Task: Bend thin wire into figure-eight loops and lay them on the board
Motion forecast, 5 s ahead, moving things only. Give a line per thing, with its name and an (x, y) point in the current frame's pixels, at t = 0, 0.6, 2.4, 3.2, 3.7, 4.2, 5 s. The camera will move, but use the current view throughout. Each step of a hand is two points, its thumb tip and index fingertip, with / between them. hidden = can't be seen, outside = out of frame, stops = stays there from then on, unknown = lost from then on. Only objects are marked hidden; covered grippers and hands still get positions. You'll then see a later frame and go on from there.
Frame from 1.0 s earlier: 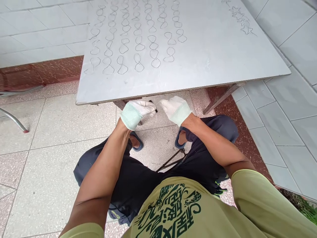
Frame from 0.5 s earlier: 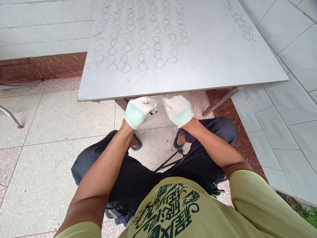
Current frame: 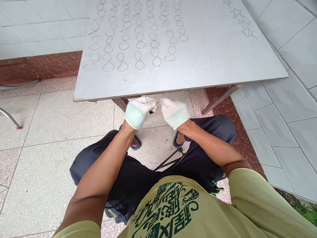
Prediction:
left hand: (159, 103)/(155, 107) (159, 107)/(157, 108) (162, 113)/(160, 114) (162, 103)/(161, 106) (158, 99)/(156, 103) (162, 104)/(160, 106) (164, 112)/(159, 113)
right hand: (162, 101)/(160, 105) (157, 105)/(154, 108) (157, 102)/(162, 109) (162, 102)/(165, 108) (159, 103)/(162, 108) (160, 97)/(164, 104) (156, 107)/(160, 109)

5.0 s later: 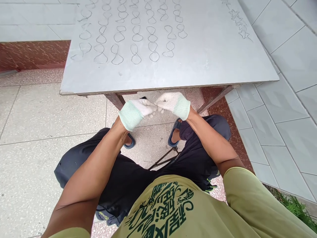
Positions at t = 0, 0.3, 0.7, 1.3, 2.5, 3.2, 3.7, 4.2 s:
thin silver wire: (156, 102) (154, 101) (156, 96) (156, 94) (151, 99) (154, 97) (152, 91) (154, 89)
left hand: (160, 111)/(155, 111) (159, 105)/(152, 109) (156, 94)/(155, 101) (154, 106)/(153, 99) (146, 91)/(149, 100) (148, 102)/(149, 108) (149, 101)/(150, 110) (158, 97)/(159, 108)
right hand: (152, 105)/(157, 107) (155, 104)/(155, 107) (158, 99)/(159, 101) (159, 96)/(155, 95) (154, 105)/(153, 105) (155, 101)/(154, 102) (152, 98)/(153, 100) (150, 95)/(153, 99)

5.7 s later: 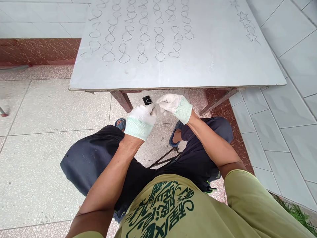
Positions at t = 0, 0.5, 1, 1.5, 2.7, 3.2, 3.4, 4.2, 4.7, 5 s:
thin silver wire: (152, 102) (153, 101) (152, 104) (153, 105) (158, 95) (156, 101) (152, 100) (157, 111) (151, 105) (150, 105)
left hand: (151, 110)/(154, 110) (153, 107)/(158, 107) (159, 110)/(154, 114) (160, 107)/(157, 115) unknown
right hand: (154, 104)/(156, 106) (160, 103)/(158, 105) (159, 105)/(155, 106) (159, 107)/(155, 108) (164, 102)/(163, 104) (162, 101)/(156, 101) (160, 102)/(154, 101) (149, 102)/(158, 110) (151, 106)/(157, 109) (150, 109)/(157, 111)

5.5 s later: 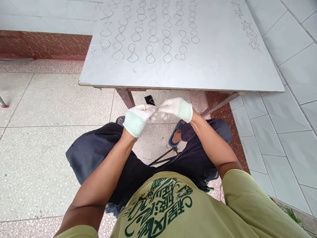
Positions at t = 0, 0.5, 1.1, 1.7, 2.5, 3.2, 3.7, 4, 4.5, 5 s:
left hand: (157, 109)/(156, 112) (157, 108)/(157, 110) (154, 111)/(155, 116) (155, 112)/(157, 117) (167, 117)/(159, 123) (155, 113)/(154, 117) (151, 113)/(151, 115) (149, 112)/(151, 114) (156, 114)/(158, 111) (153, 113)/(157, 111)
right hand: (155, 110)/(159, 111) (156, 111)/(161, 114) (153, 116)/(164, 119) (158, 99)/(162, 104) (154, 107)/(161, 115) (150, 105)/(158, 111) (151, 104)/(154, 110) (149, 102)/(154, 111) (152, 96)/(159, 106) (152, 98)/(158, 109)

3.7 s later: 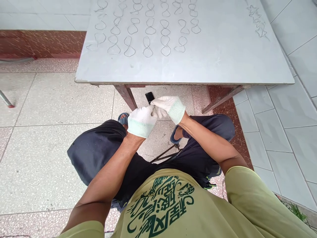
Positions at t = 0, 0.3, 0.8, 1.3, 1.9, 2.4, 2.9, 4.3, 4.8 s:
left hand: (151, 109)/(151, 111) (149, 109)/(151, 111) (156, 110)/(158, 108) (153, 109)/(157, 107) (161, 111)/(161, 109) (158, 110)/(157, 112) (155, 107)/(153, 110) (150, 106)/(149, 108) (151, 108)/(151, 110)
right hand: (150, 101)/(153, 107) (148, 98)/(154, 108) (151, 92)/(158, 103) (151, 94)/(157, 106) (152, 98)/(155, 106) (156, 96)/(156, 101) (159, 99)/(157, 103) (159, 100)/(159, 100) (158, 102)/(160, 107)

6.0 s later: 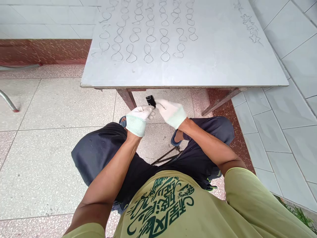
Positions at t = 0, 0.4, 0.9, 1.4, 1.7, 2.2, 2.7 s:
thin silver wire: (152, 103) (159, 92) (167, 97) (168, 95) (173, 94) (203, 73) (186, 87)
left hand: (154, 108)/(152, 111) (163, 101)/(158, 106) (168, 106)/(167, 109) (166, 102)/(164, 107) (174, 98)/(170, 103) (175, 100)/(171, 101) (187, 89)/(180, 94)
right hand: (157, 104)/(153, 105) (160, 92)/(161, 102) (166, 87)/(169, 97) (167, 85)/(169, 96) (170, 93)/(175, 101) (200, 81)/(202, 87) (184, 92)/(190, 100)

